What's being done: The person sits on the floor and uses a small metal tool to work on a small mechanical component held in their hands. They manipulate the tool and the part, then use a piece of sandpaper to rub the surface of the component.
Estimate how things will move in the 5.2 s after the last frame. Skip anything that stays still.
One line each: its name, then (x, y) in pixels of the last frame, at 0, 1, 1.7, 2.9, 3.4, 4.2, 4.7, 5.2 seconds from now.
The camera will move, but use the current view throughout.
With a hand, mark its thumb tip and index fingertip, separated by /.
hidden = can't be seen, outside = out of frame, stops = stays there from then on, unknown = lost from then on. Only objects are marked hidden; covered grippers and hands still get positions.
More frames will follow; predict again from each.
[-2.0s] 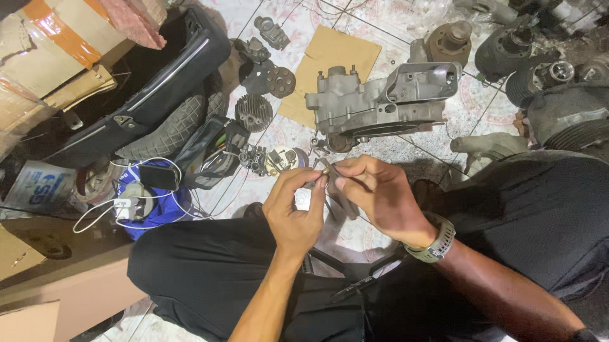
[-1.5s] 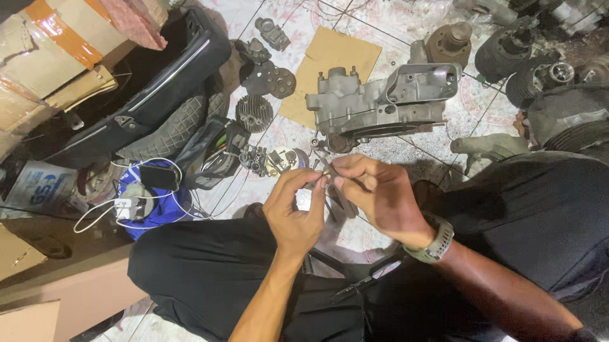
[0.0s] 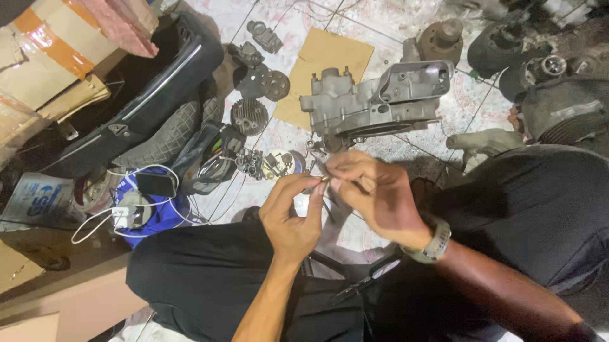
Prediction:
small metal component with brass tip: (322, 181) (319, 182) (321, 182) (322, 182) (313, 193) (318, 195) stops
folded gray sandpaper: (330, 181) (328, 180) (329, 180) (328, 178) (350, 168) (337, 186) (347, 181) (337, 188)
left hand: (323, 183)/(321, 181) (320, 180)/(317, 180) (322, 182)/(320, 182) (322, 184)/(321, 182) (313, 197)/(313, 189) (327, 198)/(323, 185) (324, 200)/(310, 180) (325, 204)/(312, 185)
right hand: (335, 184)/(333, 181) (332, 184)/(340, 186) (334, 186)/(337, 186) (332, 180)/(334, 176) (362, 169)/(368, 156) (336, 194)/(331, 194) (356, 182)/(344, 185) (335, 207)/(332, 197)

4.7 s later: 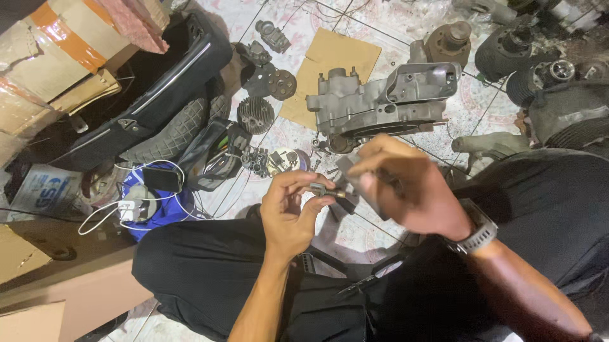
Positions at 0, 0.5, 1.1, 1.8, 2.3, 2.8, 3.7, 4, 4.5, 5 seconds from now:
small metal component with brass tip: (325, 190) (325, 192) (323, 184) (335, 197) (333, 203) (336, 205) (335, 203) (334, 202) (339, 202) (329, 199)
folded gray sandpaper: (354, 177) (344, 183) (346, 174) (350, 180) (347, 187) (346, 186) (348, 188) (348, 188) (352, 185) (351, 181)
left hand: (330, 195)/(317, 175) (331, 199)/(319, 180) (323, 197)/(312, 169) (348, 224)/(324, 193) (342, 218)/(321, 200) (342, 220)/(325, 206) (344, 213)/(335, 193) (343, 216)/(319, 196) (345, 215)/(319, 193) (324, 212)/(315, 188)
right hand: (362, 178)/(350, 181) (341, 202)/(339, 192) (356, 184)/(354, 176) (346, 202)/(344, 180) (340, 220)/(341, 181) (348, 211)/(341, 188) (355, 209)/(349, 199) (365, 216)/(348, 198) (354, 203)/(348, 207) (366, 179)/(358, 178)

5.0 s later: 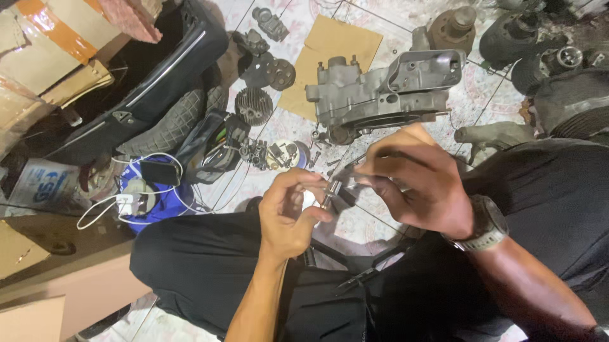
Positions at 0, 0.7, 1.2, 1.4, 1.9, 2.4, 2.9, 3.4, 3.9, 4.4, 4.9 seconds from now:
small metal component with brass tip: (331, 193) (331, 200) (334, 203) (335, 201) (333, 196) (317, 203) (313, 204) (309, 206) (314, 209) (305, 205) (306, 206)
folded gray sandpaper: (354, 175) (354, 192) (354, 193) (355, 192) (361, 186) (349, 192) (333, 201) (325, 210) (326, 210) (319, 193) (320, 192)
left hand: (325, 206)/(316, 182) (327, 211)/(322, 201) (338, 213)/(322, 209) (337, 221)/(325, 201) (327, 217)/(328, 188) (257, 173)/(313, 197) (259, 176)/(306, 206) (248, 183)/(303, 201) (257, 207)/(310, 211) (246, 181)/(296, 204) (250, 180)/(300, 203)
right hand: (370, 173)/(361, 172) (348, 195)/(344, 189) (348, 194)/(344, 190) (352, 195)/(345, 189) (345, 191)/(342, 183) (330, 198)/(328, 192) (330, 203)/(321, 200) (324, 207)/(324, 218) (319, 218)/(322, 217) (324, 200)/(324, 214) (323, 211)/(322, 214)

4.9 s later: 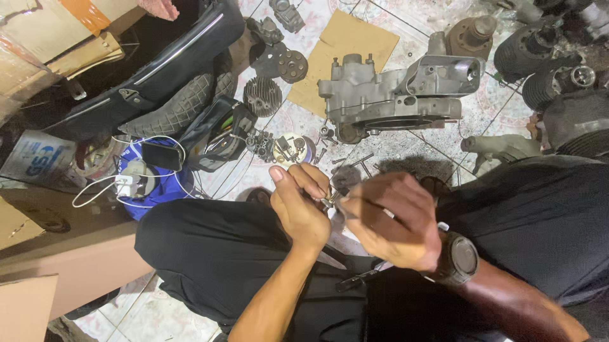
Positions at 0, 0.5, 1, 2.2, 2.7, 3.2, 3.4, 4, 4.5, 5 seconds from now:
small metal component with brass tip: (326, 201) (329, 198) (332, 198) (328, 194) (324, 189) (321, 189) (321, 188) (316, 189) (321, 187) (323, 188)
folded gray sandpaper: (345, 188) (348, 185) (350, 183) (350, 182) (370, 178) (359, 175) (359, 173) (347, 185) stops
left hand: (271, 170)/(320, 197) (274, 167)/(323, 194) (277, 167)/(323, 197) (291, 157)/(323, 190) (284, 154)/(313, 182) (281, 152)/(309, 181) (282, 153)/(309, 181) (282, 151)/(306, 182) (283, 152)/(311, 180) (281, 153)/(312, 182)
right hand: (346, 208)/(346, 210) (343, 216)/(347, 210) (341, 222)/(345, 216) (351, 200)/(341, 208) (376, 157)/(377, 142) (374, 175)/(370, 144) (372, 178)/(375, 147) (344, 196)/(348, 177) (360, 186)/(344, 180) (343, 191)/(338, 184)

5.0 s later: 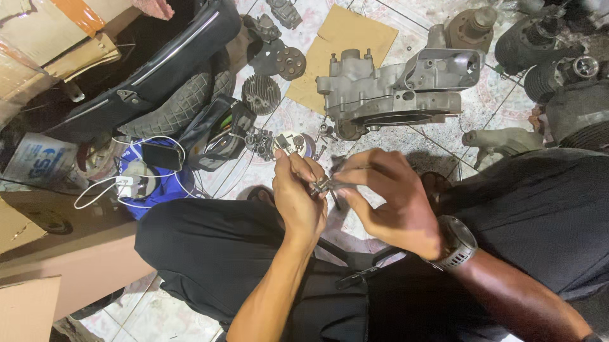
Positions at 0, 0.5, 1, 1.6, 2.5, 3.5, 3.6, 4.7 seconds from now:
small metal component with brass tip: (320, 186) (324, 191) (327, 191) (337, 195) (337, 198) stops
folded gray sandpaper: (340, 181) (342, 179) (352, 182) (363, 182) (354, 198) (359, 193) (355, 195) (354, 204)
left hand: (277, 152)/(308, 181) (284, 154)/(317, 185) (291, 153)/(323, 185) (312, 150)/(335, 187) (289, 180)/(332, 196) (290, 193)/(328, 203) (291, 196)/(329, 204) (280, 185)/(323, 204)
right hand: (339, 190)/(333, 182) (355, 182)/(345, 193) (344, 186)/(342, 182) (356, 187)/(348, 189) (351, 198)/(367, 209) (351, 205)/(362, 216) stops

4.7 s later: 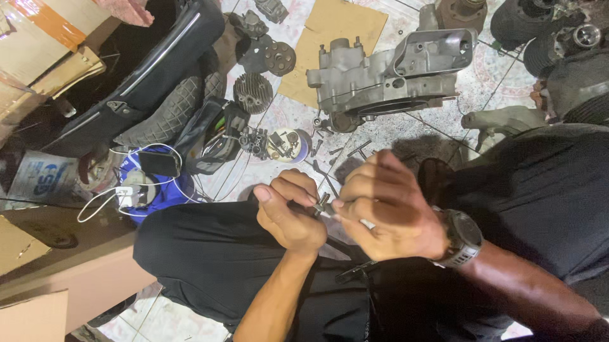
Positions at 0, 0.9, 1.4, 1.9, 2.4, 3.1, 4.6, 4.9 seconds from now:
small metal component with brass tip: (322, 203) (322, 202) (321, 201) (317, 196) (321, 195) (321, 196) (354, 194) (349, 186)
folded gray sandpaper: (338, 205) (338, 203) (336, 199) (343, 172) (345, 175) (343, 175) (372, 177) (376, 172)
left hand: (262, 190)/(309, 205) (265, 182)/(308, 204) (265, 179)/(309, 201) (273, 161)/(304, 191) (277, 161)/(308, 191) (278, 162)/(310, 191) (355, 209)/(343, 176) (356, 198)/(347, 170)
right hand: (331, 209)/(351, 218) (334, 209)/(353, 217) (334, 202)/(351, 212) (345, 190)/(338, 195) (349, 194)/(339, 189) (351, 191)/(345, 195) (367, 179)/(384, 179) (366, 182)/(368, 166)

